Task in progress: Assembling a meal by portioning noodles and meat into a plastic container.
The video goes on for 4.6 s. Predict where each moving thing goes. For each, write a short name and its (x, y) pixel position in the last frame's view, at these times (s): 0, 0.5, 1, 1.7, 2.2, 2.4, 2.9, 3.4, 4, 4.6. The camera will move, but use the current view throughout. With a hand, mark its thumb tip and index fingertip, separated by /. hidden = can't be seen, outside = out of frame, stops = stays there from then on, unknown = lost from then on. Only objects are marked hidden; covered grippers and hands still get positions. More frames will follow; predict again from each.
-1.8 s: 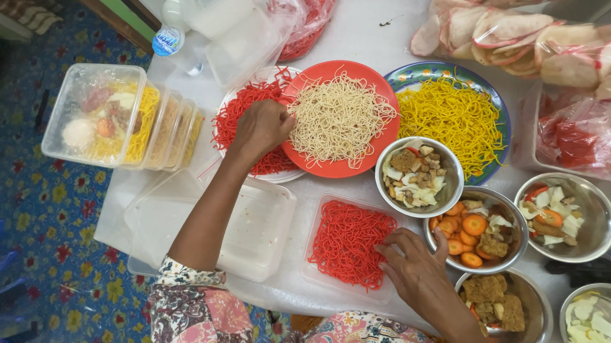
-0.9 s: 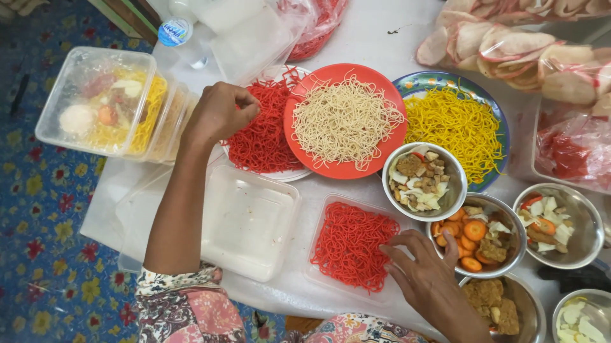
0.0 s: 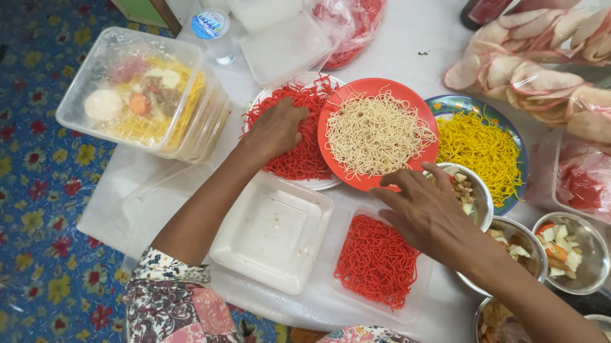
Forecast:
handful of red noodles: hidden (280, 104) (292, 99) (389, 245) (396, 262) (388, 256) hidden hidden hidden hidden
left hand: (295, 136)/(295, 127) (279, 113)/(284, 104) (289, 100)/(291, 88) (386, 249)/(392, 244) (380, 254)/(386, 250) (373, 257)/(381, 249) (365, 251)/(372, 241) (368, 280)/(370, 272) (370, 255)/(371, 250) (373, 246)/(360, 250)
right hand: (382, 212)/(372, 193) (329, 153)/(323, 114) (286, 131)/(288, 106) (391, 270)/(395, 261) (413, 273)/(411, 266) (401, 280)/(398, 257) (378, 252)/(372, 242) (382, 249)/(373, 242) (401, 268)/(397, 249) (399, 260)/(393, 243)

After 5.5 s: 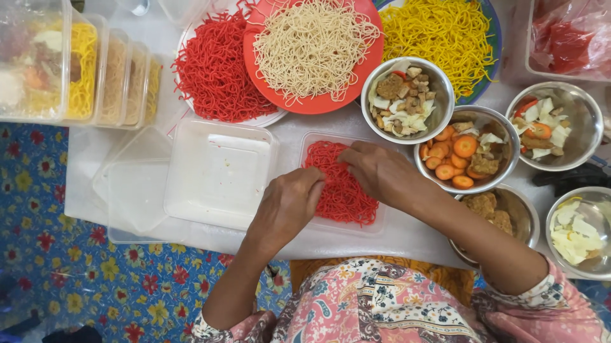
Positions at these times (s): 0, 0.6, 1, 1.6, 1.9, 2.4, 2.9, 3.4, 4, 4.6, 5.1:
left hand: (321, 183)/(323, 185) (330, 180)/(325, 171) (334, 176)/(334, 173) (333, 175)/(324, 172) (317, 160)/(312, 162) (316, 175)/(321, 172) (312, 173)/(320, 150) (312, 198)/(316, 204) (305, 208)/(309, 214) (301, 198)/(305, 173) (306, 201)/(313, 202)
right hand: (350, 170)/(343, 163) (358, 175)/(348, 163) (374, 172)/(373, 171) (350, 183)/(351, 169) (360, 174)/(365, 169) (370, 172)/(370, 173) (376, 171)/(371, 172) (373, 187)/(366, 189) (373, 191)/(357, 195) (384, 189)/(373, 189) (397, 204)/(391, 204)

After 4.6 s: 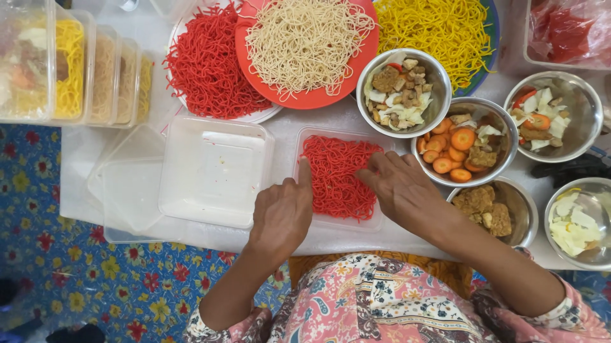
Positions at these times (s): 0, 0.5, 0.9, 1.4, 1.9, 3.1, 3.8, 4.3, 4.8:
left hand: (296, 194)/(300, 169) (302, 198)/(309, 198) (337, 181)/(356, 164) (337, 186)/(354, 177) (338, 185)/(353, 177) (303, 191)/(309, 193) (305, 177)/(320, 143) (301, 195)/(305, 197) (295, 197)/(302, 198)
right hand: (380, 183)/(369, 184) (393, 199)/(387, 198) (393, 202)/(385, 196) (391, 198)/(386, 194) (395, 196)/(389, 191) (383, 179)/(366, 168) (375, 180)/(364, 174) (378, 190)/(367, 186) (380, 190)/(365, 183)

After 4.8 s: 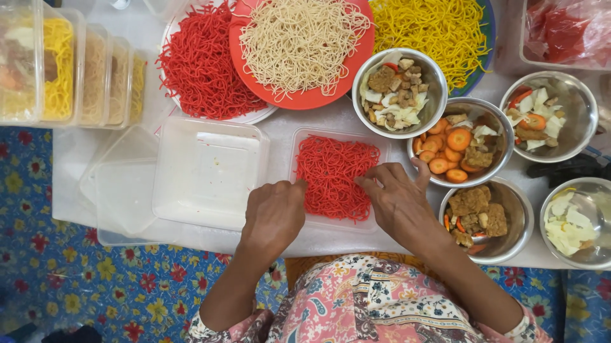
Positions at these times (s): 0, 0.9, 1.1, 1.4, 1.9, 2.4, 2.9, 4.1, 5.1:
left hand: (290, 199)/(297, 200) (311, 181)/(328, 167) (301, 176)/(311, 160) (311, 177)/(324, 164) (318, 174)/(336, 157) (334, 183)/(357, 173) (344, 191)/(361, 191) (302, 202)/(312, 208) (320, 206)/(338, 209)
right hand: (376, 192)/(361, 185) (375, 182)/(354, 163) (373, 181)/(351, 158) (379, 183)/(361, 164) (382, 185)/(365, 173) (388, 184)/(376, 175) (389, 184)/(383, 172) (360, 194)/(363, 194) (362, 194)/(355, 182)

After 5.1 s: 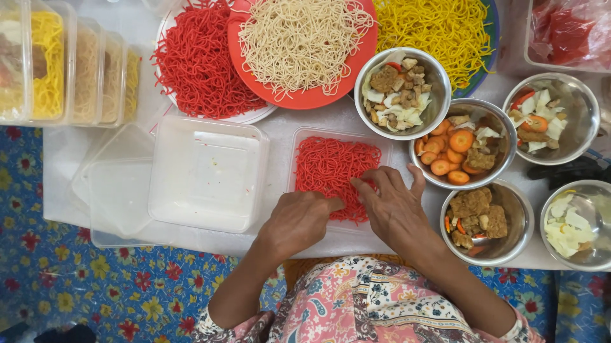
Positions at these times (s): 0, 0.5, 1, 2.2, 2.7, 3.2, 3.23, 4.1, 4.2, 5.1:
left hand: (321, 209)/(339, 212) (311, 191)/(324, 183) (314, 183)/(331, 157) (307, 192)/(301, 159) (312, 188)/(319, 149) (314, 183)/(320, 143) (314, 183)/(320, 143) (338, 195)/(356, 174) (343, 197)/(364, 178) (328, 201)/(350, 193)
right hand: (364, 196)/(356, 184) (369, 194)/(359, 183) (369, 183)/(360, 169) (374, 183)/(363, 168) (376, 184)/(368, 172) (380, 186)/(370, 173) (380, 186)/(370, 173) (379, 194)/(389, 164) (380, 193)/(388, 165) (376, 190)/(372, 176)

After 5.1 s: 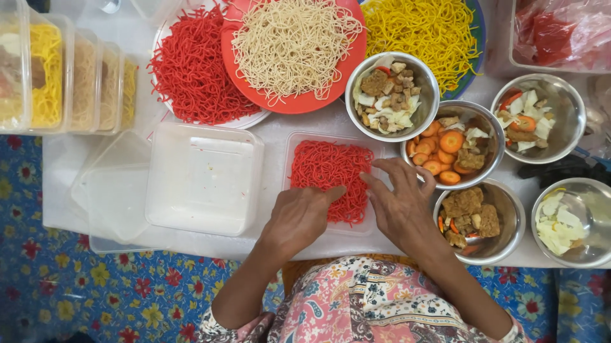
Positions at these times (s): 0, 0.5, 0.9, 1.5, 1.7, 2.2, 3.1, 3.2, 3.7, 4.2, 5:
left hand: (321, 202)/(342, 194) (294, 213)/(304, 219) (285, 205)/(288, 211) (287, 214)/(288, 222) (286, 208)/(291, 209) (293, 207)/(306, 191) (303, 193)/(318, 163) (307, 190)/(324, 165) (309, 191)/(324, 181) (309, 189)/(320, 183) (309, 209)/(320, 214)
right hand: (367, 190)/(363, 176) (368, 205)/(351, 204) (367, 199)/(347, 193) (369, 196)/(355, 197) (370, 196)/(348, 189) (371, 199)/(350, 193) (372, 189)/(343, 170) (370, 187)/(342, 172) (365, 191)/(338, 178) (342, 196)/(336, 183) (347, 206)/(349, 195)

